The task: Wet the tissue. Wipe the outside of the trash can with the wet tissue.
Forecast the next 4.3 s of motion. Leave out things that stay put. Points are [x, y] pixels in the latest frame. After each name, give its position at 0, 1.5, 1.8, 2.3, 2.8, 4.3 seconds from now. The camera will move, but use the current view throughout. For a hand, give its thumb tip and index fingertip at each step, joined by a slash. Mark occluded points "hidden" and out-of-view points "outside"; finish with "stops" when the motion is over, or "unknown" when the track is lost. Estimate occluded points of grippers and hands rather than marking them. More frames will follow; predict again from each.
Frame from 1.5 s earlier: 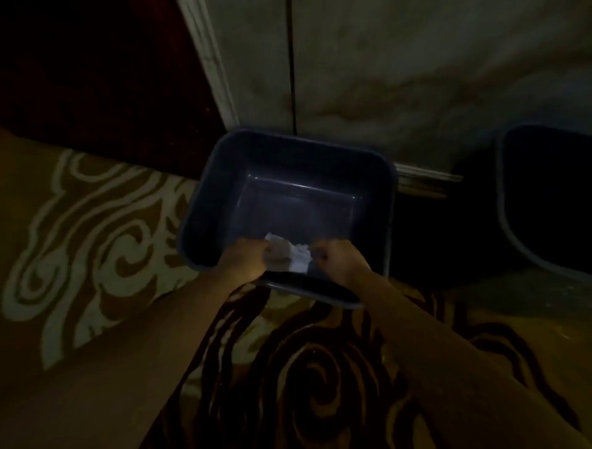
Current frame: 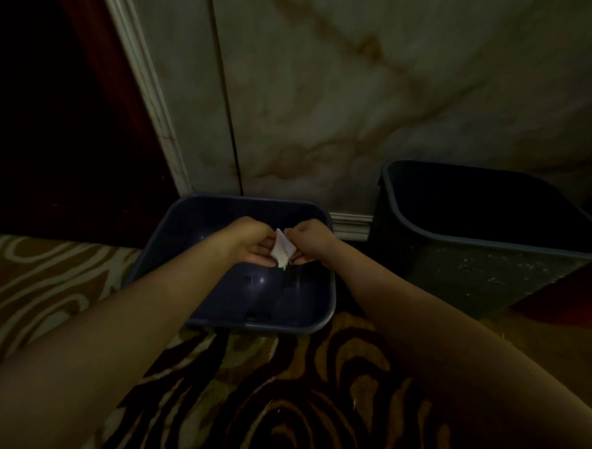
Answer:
white tissue: [282, 248] [573, 285] outside [468, 229] [475, 234] [490, 284]
gray plastic trash can: [476, 241] [448, 271] [481, 309] [451, 329] [435, 345] [442, 345]
left hand: [276, 238]/[282, 243] [490, 195]/[485, 203] [469, 205]/[475, 216] [431, 244]/[442, 254] [404, 259]/[414, 269] [404, 256]/[416, 265]
right hand: [284, 231]/[284, 246] outside/[578, 270] outside [468, 240]/[459, 226] [484, 236]/[477, 240] [499, 300]/[488, 280]

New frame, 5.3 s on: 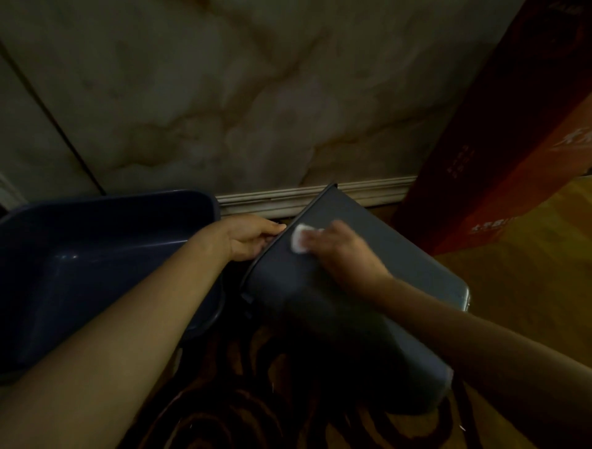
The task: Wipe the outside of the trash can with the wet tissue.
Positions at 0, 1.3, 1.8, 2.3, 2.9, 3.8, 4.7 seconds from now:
white tissue: [302, 239] [411, 314] [468, 287] [442, 331] [376, 190] [291, 212] [298, 230]
gray plastic trash can: [356, 301] [345, 286] [344, 282] [343, 279] [365, 245] [366, 263] [369, 272]
left hand: [286, 231]/[296, 234] [315, 189]/[315, 206] unknown
right hand: [311, 248]/[300, 245] [415, 350]/[406, 320] [477, 298]/[465, 288] [442, 354]/[446, 330] [382, 213]/[376, 192] [292, 234]/[284, 220] [310, 238]/[296, 232]

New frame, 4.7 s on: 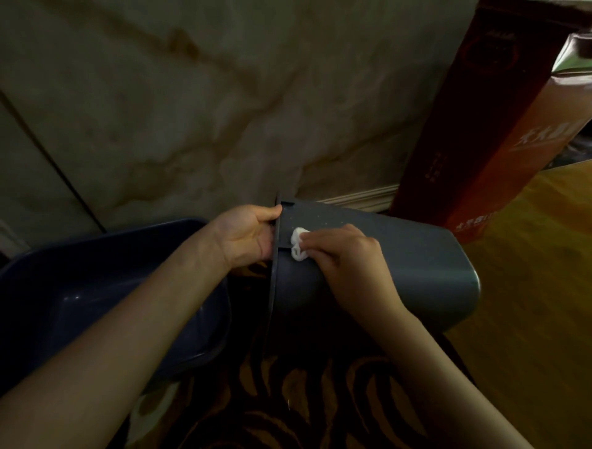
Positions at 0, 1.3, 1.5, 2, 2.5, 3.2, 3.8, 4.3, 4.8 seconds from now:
white tissue: [299, 243] [425, 235] [414, 231] [361, 207] [405, 229] [431, 215] [422, 256] [401, 262] [432, 312]
gray plastic trash can: [368, 276] [368, 281] [366, 283] [368, 282] [370, 290] [397, 265] [405, 277] [398, 286] [387, 284]
left hand: [283, 211]/[307, 221] [288, 217]/[310, 223] [286, 216]/[308, 223] [286, 216]/[306, 222] [287, 198]/[300, 206] [385, 168]/[396, 185] [375, 209]/[392, 223] [352, 239]/[370, 252] [370, 230]/[391, 235]
right hand: [311, 250]/[298, 246] [436, 237]/[426, 226] [428, 230]/[417, 220] [364, 201]/[363, 207] [421, 232]/[411, 220] [435, 232]/[426, 210] [430, 268]/[425, 252] [412, 268]/[401, 260] [437, 311]/[428, 307]

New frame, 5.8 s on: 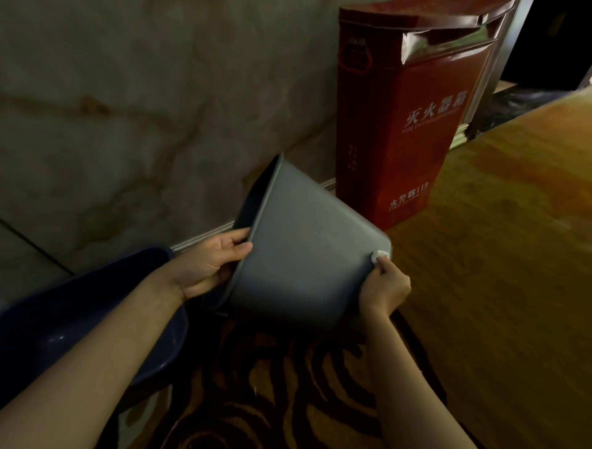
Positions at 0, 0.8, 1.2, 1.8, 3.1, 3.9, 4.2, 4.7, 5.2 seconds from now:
white tissue: [380, 257] [380, 285] [373, 290] [272, 192] [374, 235] [245, 260] [340, 230] [327, 240] [318, 227]
gray plastic trash can: [298, 248] [306, 250] [295, 259] [296, 271] [288, 292] [295, 300] [288, 259] [287, 260] [309, 245]
left hand: [254, 249]/[273, 231] [256, 246]/[274, 232] [260, 224]/[269, 206] [253, 250]/[269, 225] [239, 230]/[256, 236] [227, 192]/[247, 215] [233, 179]/[256, 194] [220, 204]/[244, 212] [249, 193]/[271, 200]
right hand: [386, 259]/[377, 256] [377, 296]/[380, 283] [370, 301]/[373, 289] [283, 205]/[276, 191] [382, 238]/[382, 232] [250, 278]/[240, 262] [341, 245]/[342, 230] [327, 250]/[327, 232] [321, 240]/[317, 225]

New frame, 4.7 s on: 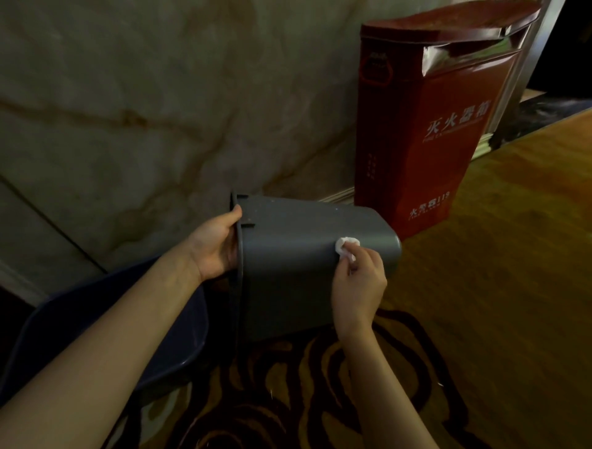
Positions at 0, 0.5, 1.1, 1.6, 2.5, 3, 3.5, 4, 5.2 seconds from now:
white tissue: [347, 246] [338, 233] [289, 213] [403, 231] [376, 227] [366, 248] [415, 299] [357, 255] [295, 235]
gray plastic trash can: [307, 264] [329, 250] [339, 250] [336, 252] [340, 248] [338, 249] [330, 268] stops
left hand: [245, 209]/[267, 217] [273, 199]/[293, 206] [276, 207]/[302, 216] [282, 206]/[304, 211] [294, 204]/[312, 200] [280, 208]/[297, 203] [280, 181]/[291, 201] [286, 183]/[292, 198] [301, 215]/[306, 234]
right hand: [346, 255]/[347, 239] [341, 245]/[337, 231] [299, 221]/[289, 211] [410, 234]/[402, 231] [384, 235]/[379, 224] [368, 264]/[365, 246] [410, 313]/[413, 302] [349, 266]/[351, 249] [288, 252]/[284, 238]

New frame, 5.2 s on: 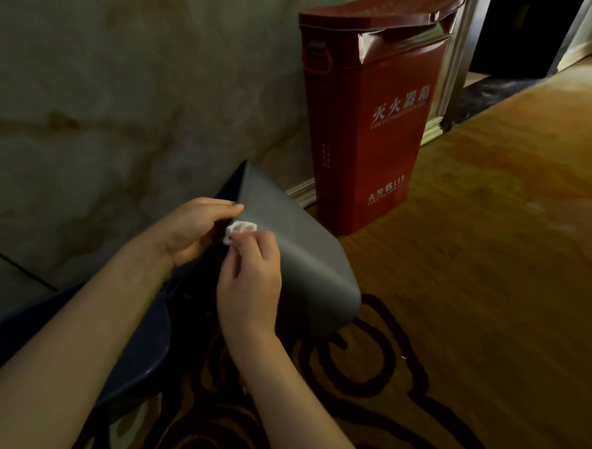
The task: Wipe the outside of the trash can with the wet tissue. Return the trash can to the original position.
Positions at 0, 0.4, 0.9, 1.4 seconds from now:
white tissue: [240, 231] [347, 292] [317, 320] [297, 281]
gray plastic trash can: [278, 255] [278, 252] [285, 246] [213, 236]
left hand: [247, 209]/[249, 228] [242, 217]/[256, 221] [250, 223]/[246, 220] [190, 236]/[192, 237]
right hand: [234, 248]/[228, 234] [348, 297]/[346, 289] [318, 320]/[317, 320] [299, 281]/[297, 277]

